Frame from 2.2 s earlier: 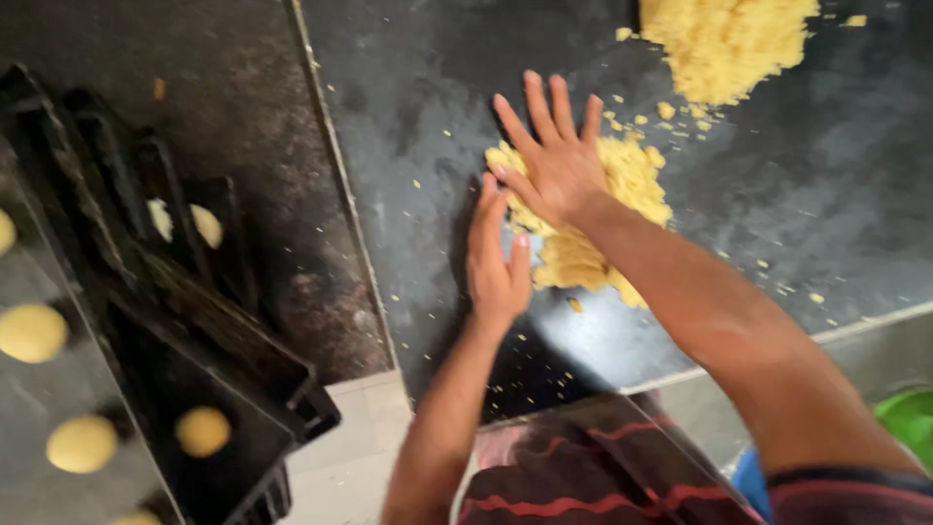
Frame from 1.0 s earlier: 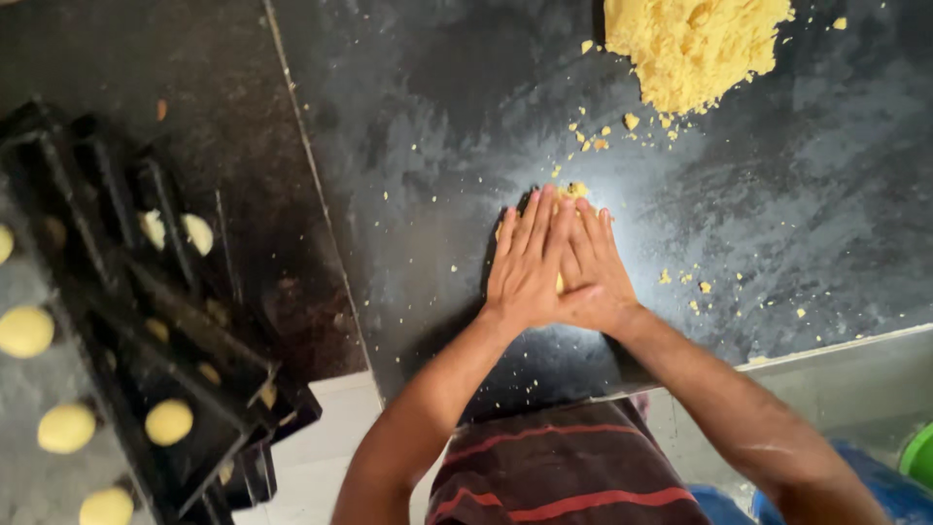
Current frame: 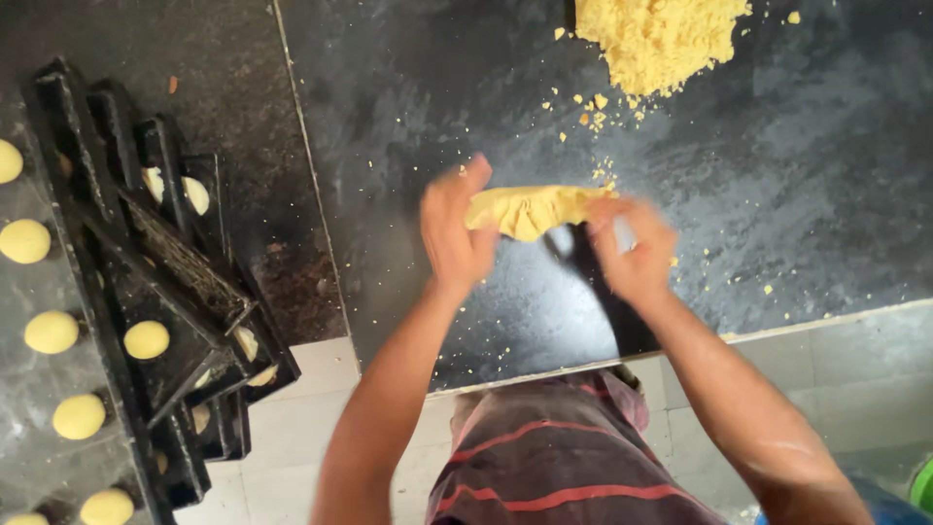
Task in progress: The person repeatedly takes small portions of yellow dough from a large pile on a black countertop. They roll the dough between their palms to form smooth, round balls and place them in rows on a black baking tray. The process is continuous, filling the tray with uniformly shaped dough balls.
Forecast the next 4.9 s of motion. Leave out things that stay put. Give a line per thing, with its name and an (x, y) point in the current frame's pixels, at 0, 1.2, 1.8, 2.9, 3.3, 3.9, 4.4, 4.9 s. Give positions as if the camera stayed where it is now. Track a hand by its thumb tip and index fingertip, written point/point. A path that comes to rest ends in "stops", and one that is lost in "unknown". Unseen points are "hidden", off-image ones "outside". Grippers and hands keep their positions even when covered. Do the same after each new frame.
kneaded lump of yellow dough: (536, 209) (499, 214) (518, 209) (521, 172) (520, 189) (551, 243) (565, 90) (558, 195)
left hand: (492, 212)/(482, 168) (454, 185)/(437, 150) (489, 176)/(458, 142) (525, 112)/(506, 98) (517, 244)/(495, 189) (586, 263)/(556, 209) (595, 81)/(570, 65) (585, 204)/(562, 163)
right hand: (594, 217)/(599, 199) (468, 193)/(476, 149) (464, 137)/(471, 82) (499, 135)/(512, 134) (534, 243)/(537, 200) (540, 258)/(553, 217) (554, 99)/(565, 68) (553, 211)/(562, 169)

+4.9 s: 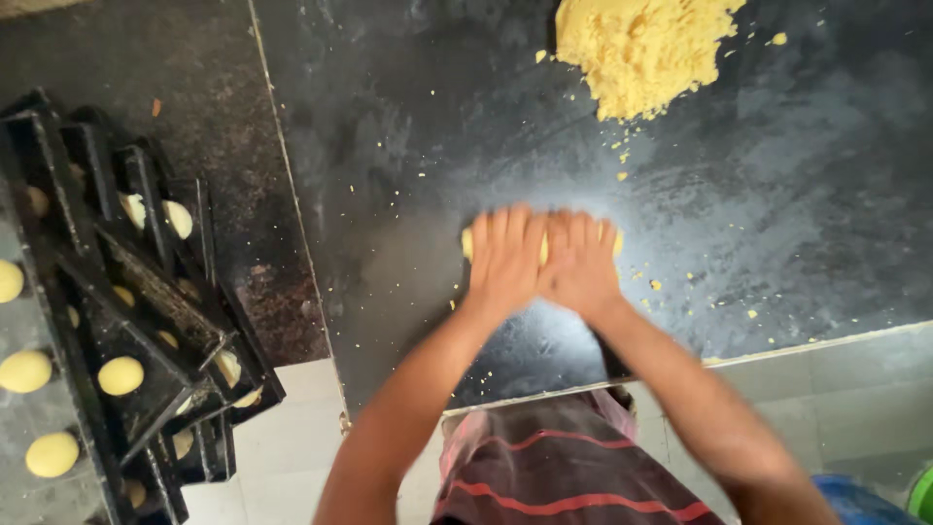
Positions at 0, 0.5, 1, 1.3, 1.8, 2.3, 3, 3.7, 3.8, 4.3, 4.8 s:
kneaded lump of yellow dough: (542, 244) (539, 312) (476, 379) (399, 300) (408, 296) (457, 335) (423, 293) (422, 285) (405, 229) (421, 196) (465, 285)
left hand: (570, 255)/(545, 213) (548, 298)/(537, 252) (523, 371)/(489, 326) (458, 274)/(417, 240) (492, 326)/(438, 268) (476, 325)/(449, 280) (412, 269)/(407, 238) (501, 302)/(452, 238) (480, 232)/(437, 175) (473, 184)/(440, 156) (471, 244)/(470, 217)
right hand: (539, 258)/(547, 216) (544, 300)/(555, 251) (494, 359)/(500, 343) (446, 280)/(435, 249) (464, 316)/(448, 268) (435, 246)/(448, 194) (391, 187)/(398, 121) (456, 308)/(458, 251) (446, 250)/(449, 199) (438, 217)/(444, 171) (501, 233)/(493, 208)

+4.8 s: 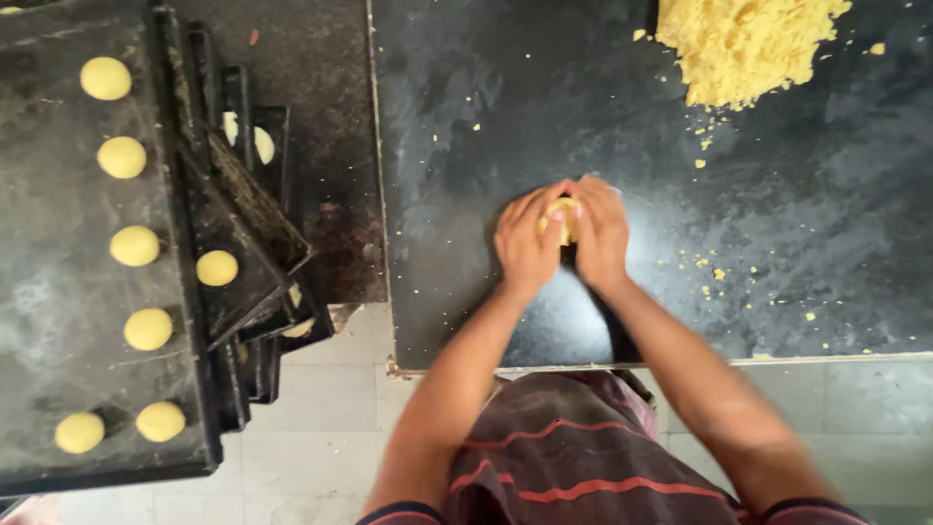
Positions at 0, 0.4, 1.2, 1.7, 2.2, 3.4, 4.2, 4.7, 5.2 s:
kneaded lump of yellow dough: (561, 219) (562, 249) (537, 229) (531, 256) stops
left hand: (548, 209)/(549, 187) (589, 264)/(569, 219) (476, 315)/(476, 292) (473, 276)/(486, 250) (496, 289)/(523, 213) (442, 326)/(461, 317) (393, 453)/(400, 310) outside/(318, 358) outside
right hand: (575, 205)/(571, 183) (550, 262)/(561, 230) (577, 237)/(580, 205) (575, 256)/(554, 258) (549, 380)/(501, 286) (473, 365)/(463, 355) (439, 502)/(400, 311) outside outside/(163, 476)

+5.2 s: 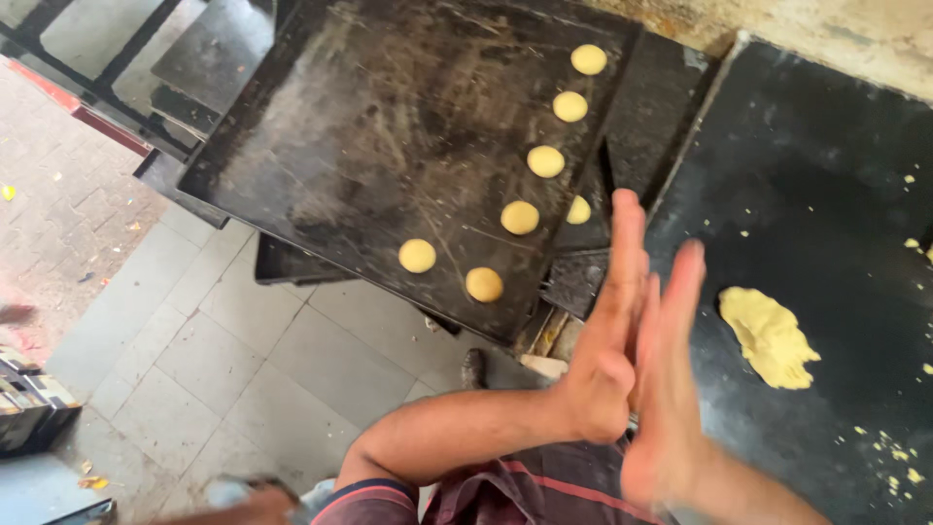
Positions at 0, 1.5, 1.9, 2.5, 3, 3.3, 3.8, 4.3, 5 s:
kneaded lump of yellow dough: (767, 337) (767, 337) (767, 337) (736, 322) (773, 323) stops
left hand: (628, 395)/(646, 249) (234, 265)/(297, 186) (410, 298)/(467, 259) (658, 362)/(680, 353) (696, 326)/(705, 329) (719, 293)/(736, 311) (772, 326)/(770, 243) (771, 330)/(777, 226) (724, 379)/(734, 242)
right hand: (616, 366)/(688, 268) (456, 221)/(443, 134) (741, 241)/(765, 218) (733, 369)/(761, 358) (782, 385)/(785, 369) (751, 367)/(727, 340) (809, 334)/(785, 241) (810, 386)/(819, 247) (773, 510)/(809, 288)

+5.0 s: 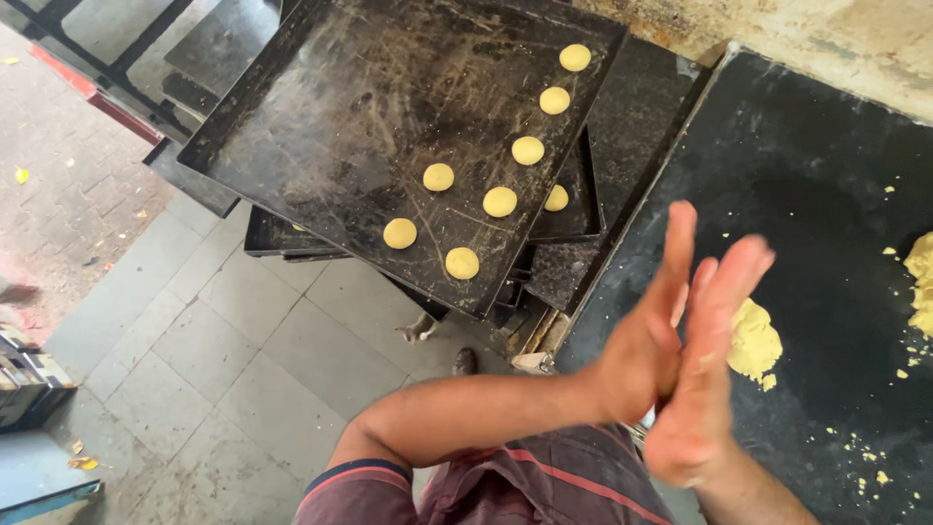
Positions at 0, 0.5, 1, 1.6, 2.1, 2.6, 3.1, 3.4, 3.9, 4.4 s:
small yellow dough ball: hidden hidden (701, 362) (681, 358) (664, 355) (676, 349) (654, 356) (627, 351) (556, 329) (499, 249)
left hand: (665, 339)/(685, 221) (673, 317)/(668, 217) (659, 326)/(705, 241) (673, 302)/(697, 248) (638, 284)/(662, 194) (631, 337)/(650, 216) (647, 351)/(625, 222) (605, 356)/(597, 220) (498, 284)/(541, 197) (325, 272)/(396, 193)
right hand: (703, 454)/(748, 259) (646, 408)/(681, 254) (703, 381)/(734, 240) (728, 311)/(752, 200) (669, 376)/(698, 240) (608, 328)/(748, 189) (663, 364)/(706, 215) (637, 374)/(667, 222) (564, 352)/(540, 209) (486, 267)/(482, 222)

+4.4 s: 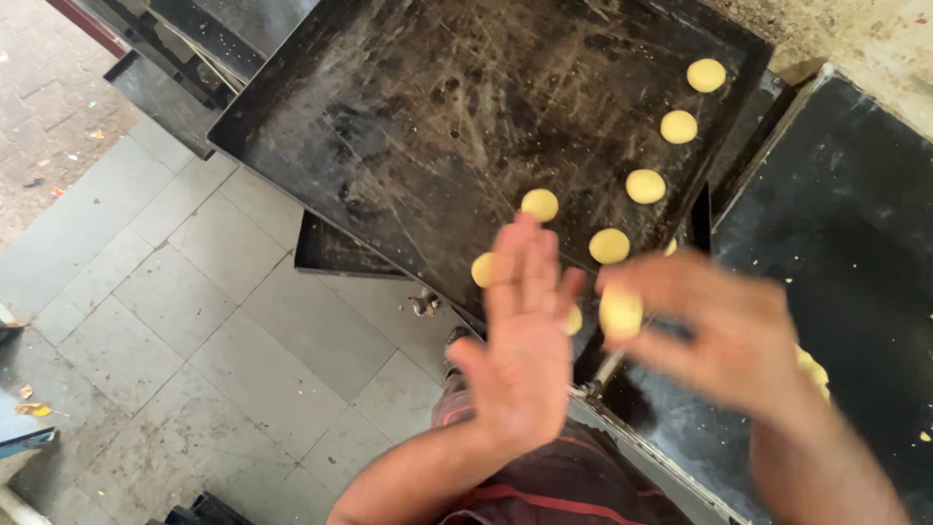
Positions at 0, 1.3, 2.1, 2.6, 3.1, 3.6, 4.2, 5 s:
kneaded lump of yellow dough: (811, 375) (811, 375) (811, 375) (811, 375) (811, 375) (751, 339) (736, 326) (809, 340)
small yellow dough ball: (621, 312) (563, 131) (566, 146) (563, 143) (632, 125) stops
left hand: (448, 350)/(510, 230) (555, 120)/(555, 113) (562, 136)/(555, 130) (546, 143)/(556, 124) (494, 234)/(488, 203) (447, 407)/(455, 387) (635, 454)/(650, 442) (754, 319)/(763, 317)
right hand: (612, 338)/(621, 288) (719, 351)/(723, 343) (706, 346)/(710, 334) (708, 353)/(714, 343) (774, 394)/(782, 392) (761, 374)/(786, 368) (757, 367)/(768, 359) (820, 351)/(830, 319)

